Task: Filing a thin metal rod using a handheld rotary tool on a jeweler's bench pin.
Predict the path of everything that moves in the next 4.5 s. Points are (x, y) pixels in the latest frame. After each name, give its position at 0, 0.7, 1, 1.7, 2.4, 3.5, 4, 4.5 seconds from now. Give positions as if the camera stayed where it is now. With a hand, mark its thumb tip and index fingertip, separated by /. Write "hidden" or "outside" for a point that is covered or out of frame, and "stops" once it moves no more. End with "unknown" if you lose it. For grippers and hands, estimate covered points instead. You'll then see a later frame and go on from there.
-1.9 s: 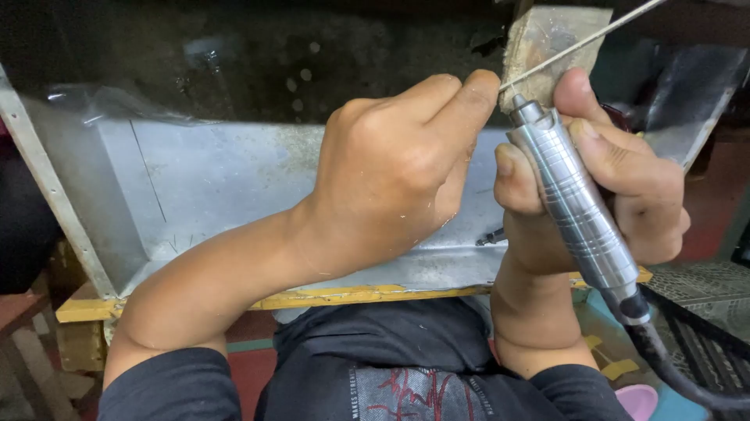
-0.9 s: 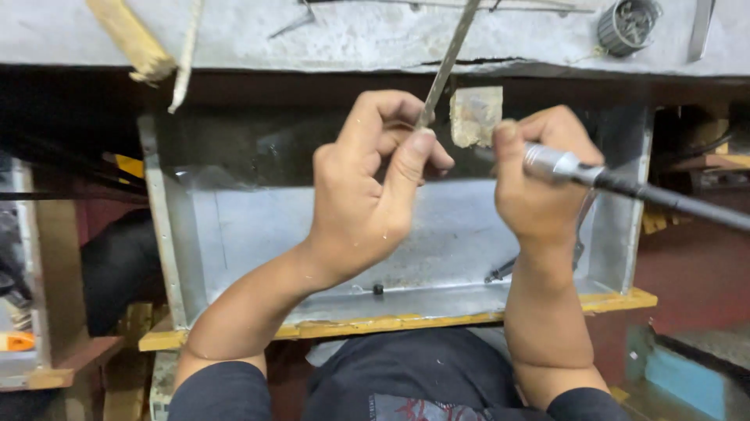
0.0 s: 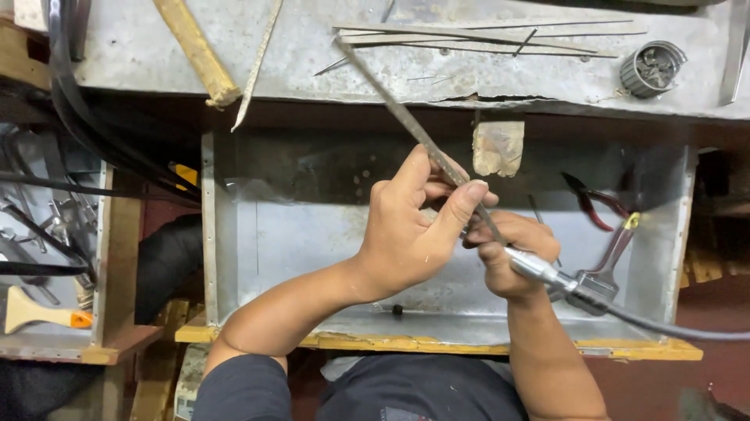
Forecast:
thin flat metal rod: (420, 134) (428, 177) (444, 180) (493, 144) (478, 143) (481, 136) stops
silver rotary tool handpiece: (530, 265) (571, 252) (590, 247) (563, 251) (497, 217) (499, 212) stops
left hand: (481, 187)/(460, 187) (475, 180)/(469, 221) (498, 191)/(504, 167) (462, 169)/(462, 183) (446, 169)/(434, 189) (448, 164)/(450, 173) stops
right hand: (485, 249)/(476, 239) (548, 223)/(520, 229) (563, 218)/(541, 225) (520, 241)/(554, 224) (464, 197)/(506, 187) (470, 192)/(503, 183) stops

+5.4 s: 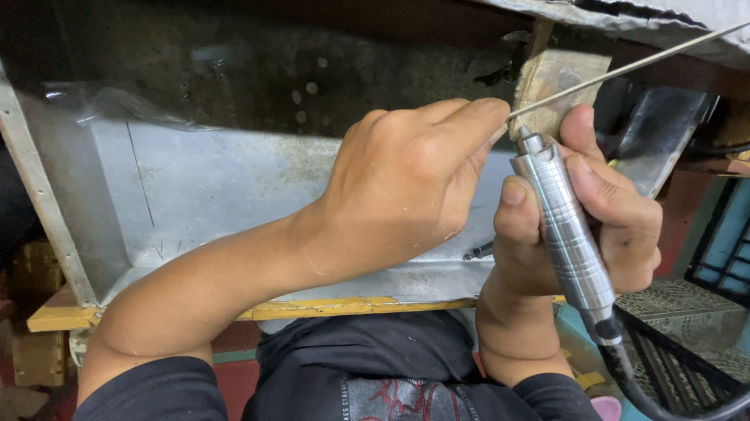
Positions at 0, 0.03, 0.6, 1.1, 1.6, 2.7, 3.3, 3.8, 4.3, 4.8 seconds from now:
left hand: (473, 140)/(474, 149) (472, 140)/(474, 149) (469, 140)/(469, 151) (467, 151)/(472, 150) (465, 147)/(473, 153) (477, 142)/(490, 134) (464, 145)/(479, 146) (460, 151)/(488, 136) (461, 148)/(481, 143) (456, 152)/(487, 133)
right hand: (520, 188)/(577, 178) (520, 188)/(577, 178) (517, 183)/(577, 177) (518, 176)/(576, 172) (522, 180)/(580, 175) (531, 178)/(587, 177) (525, 179)/(585, 176) (521, 172)/(580, 172) stops

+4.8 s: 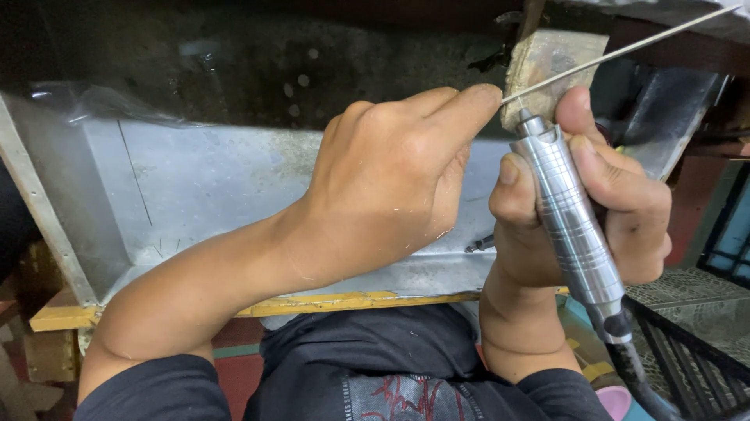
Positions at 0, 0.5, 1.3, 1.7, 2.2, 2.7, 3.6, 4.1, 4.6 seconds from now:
thin flat metal rod: (548, 81) (542, 84) (526, 92) (527, 93) (525, 93) (522, 97) (518, 98) (511, 103) (509, 105)
left hand: (446, 144)/(477, 123) (451, 134)/(456, 144) (454, 134)/(472, 135) (450, 137)/(472, 134) (448, 143)/(482, 122) (450, 143)/(493, 108) (453, 138)/(487, 117) (455, 137)/(490, 117) (447, 147)/(489, 106)

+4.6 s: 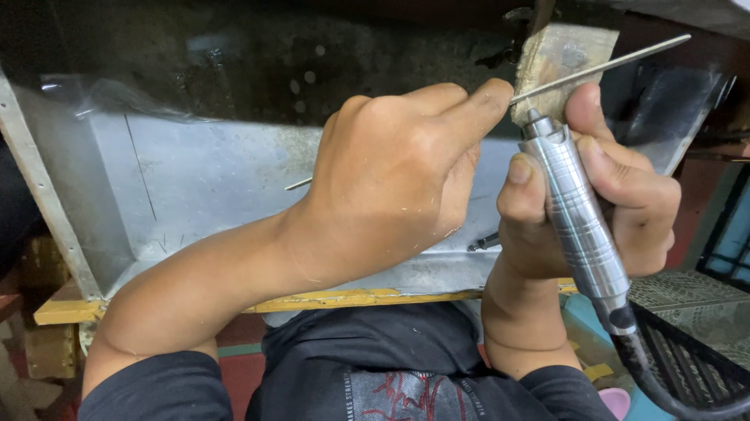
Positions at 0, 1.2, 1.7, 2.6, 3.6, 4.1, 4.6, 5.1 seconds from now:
left hand: (456, 140)/(499, 100) (452, 140)/(500, 96) (449, 138)/(498, 94) (479, 121)/(506, 104) (460, 133)/(501, 97) (461, 132)/(502, 96) (458, 135)/(499, 97) (454, 137)/(499, 94)

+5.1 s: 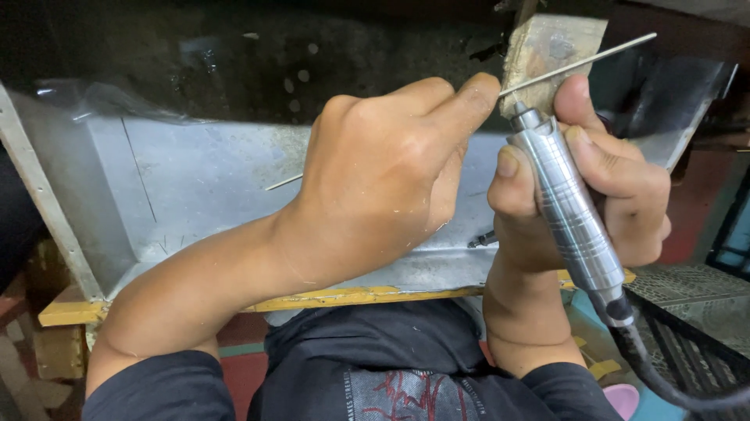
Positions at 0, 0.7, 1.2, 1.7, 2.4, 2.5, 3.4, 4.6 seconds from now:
thin flat metal rod: (505, 92) (505, 92) (506, 92) (501, 93) (505, 93) (505, 93) (485, 102) (506, 96)
left hand: (442, 132)/(486, 87) (446, 134)/(491, 85) (440, 136)/(485, 89) (435, 140)/(485, 80) (433, 135)/(485, 85) (436, 137)/(486, 84) (466, 117)/(497, 129) (449, 133)/(491, 93)
right hand: (513, 150)/(578, 155) (512, 154)/(582, 154) (509, 153)/(580, 154) (512, 153)/(578, 155) (512, 154)/(578, 157) (512, 153)/(581, 156) (534, 185)/(592, 163) (506, 161)/(576, 162)

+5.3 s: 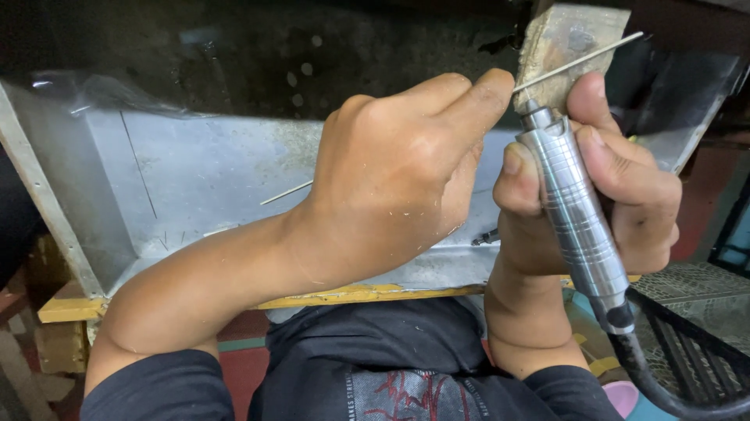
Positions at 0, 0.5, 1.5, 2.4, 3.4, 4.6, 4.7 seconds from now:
thin flat metal rod: (517, 89) (515, 88) (517, 89) (493, 102) (503, 97) (510, 91) (511, 90)
silver rotary tool handpiece: (574, 209) (578, 208) (578, 207) (588, 215) (584, 212) (569, 213) (569, 213)
left hand: (455, 126)/(500, 87) (450, 127)/(501, 87) (448, 126)/(500, 86) (478, 116)/(463, 158) (489, 101)/(427, 156) (464, 118)/(467, 140) (467, 122)/(480, 130)
right hand: (515, 156)/(590, 158) (524, 154)/(594, 157) (521, 151)/(592, 157) (529, 159)/(595, 159) (547, 188)/(599, 165) (515, 159)/(587, 160) (517, 158)/(587, 159)

